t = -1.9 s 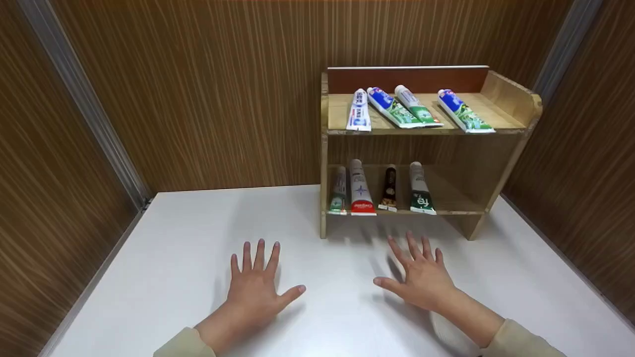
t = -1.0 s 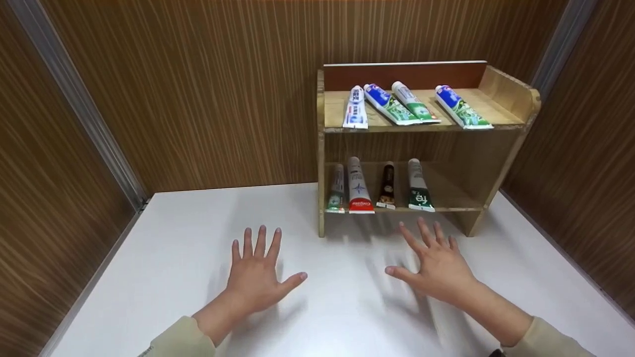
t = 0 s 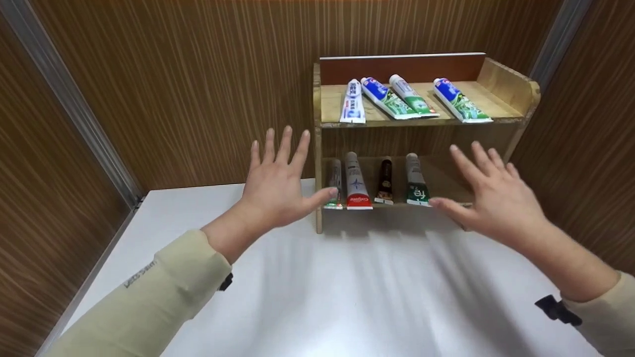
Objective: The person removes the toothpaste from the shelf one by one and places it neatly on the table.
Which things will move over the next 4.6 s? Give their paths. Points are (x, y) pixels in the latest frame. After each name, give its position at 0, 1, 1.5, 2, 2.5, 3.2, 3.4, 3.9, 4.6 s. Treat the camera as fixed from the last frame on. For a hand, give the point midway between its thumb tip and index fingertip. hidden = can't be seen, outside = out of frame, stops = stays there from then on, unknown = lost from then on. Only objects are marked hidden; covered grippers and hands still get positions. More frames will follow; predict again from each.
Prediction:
left hand: (326, 159) (348, 106) (340, 107) stops
right hand: (446, 172) (499, 101) (509, 100) (509, 99) (507, 99) stops

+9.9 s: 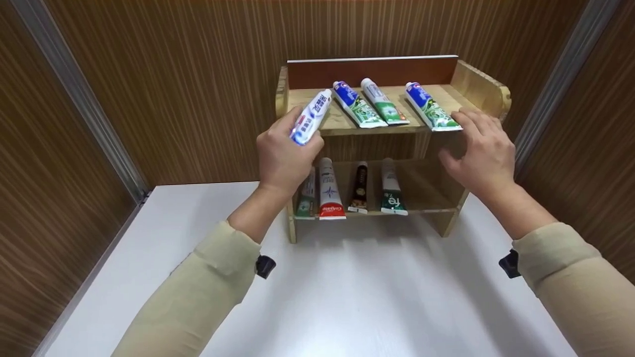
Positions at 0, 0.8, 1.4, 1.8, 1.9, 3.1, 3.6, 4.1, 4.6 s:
white toothpaste tube with blue lettering: hidden (300, 127) (290, 141) (260, 153) (254, 154) (247, 204) (259, 217) (261, 223) (262, 229)

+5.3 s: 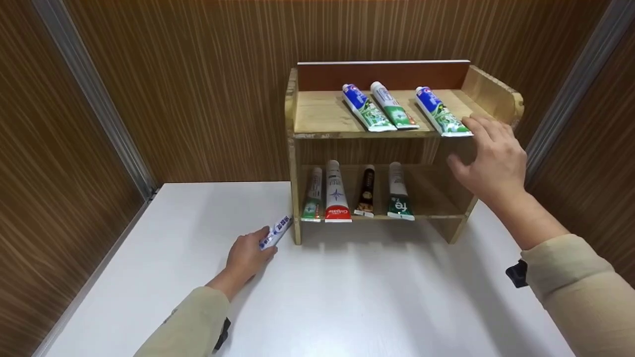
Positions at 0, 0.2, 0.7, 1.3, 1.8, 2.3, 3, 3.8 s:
left hand: (278, 235) (279, 236) (276, 242) (285, 240) (285, 239) (273, 215) (321, 152) (385, 108)

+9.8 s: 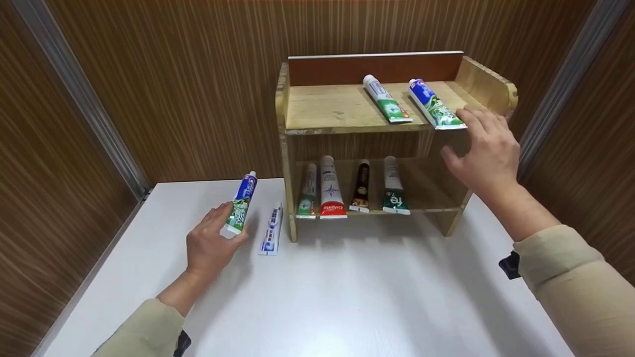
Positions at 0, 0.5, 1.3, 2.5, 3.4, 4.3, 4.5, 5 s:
blue and green toothpaste tube: (241, 203) (245, 216) (248, 223) (245, 229) (250, 232) (255, 230) stops
left hand: (245, 212) (251, 220) (253, 228) (251, 237) (253, 244) (258, 243) (255, 243) (265, 232)

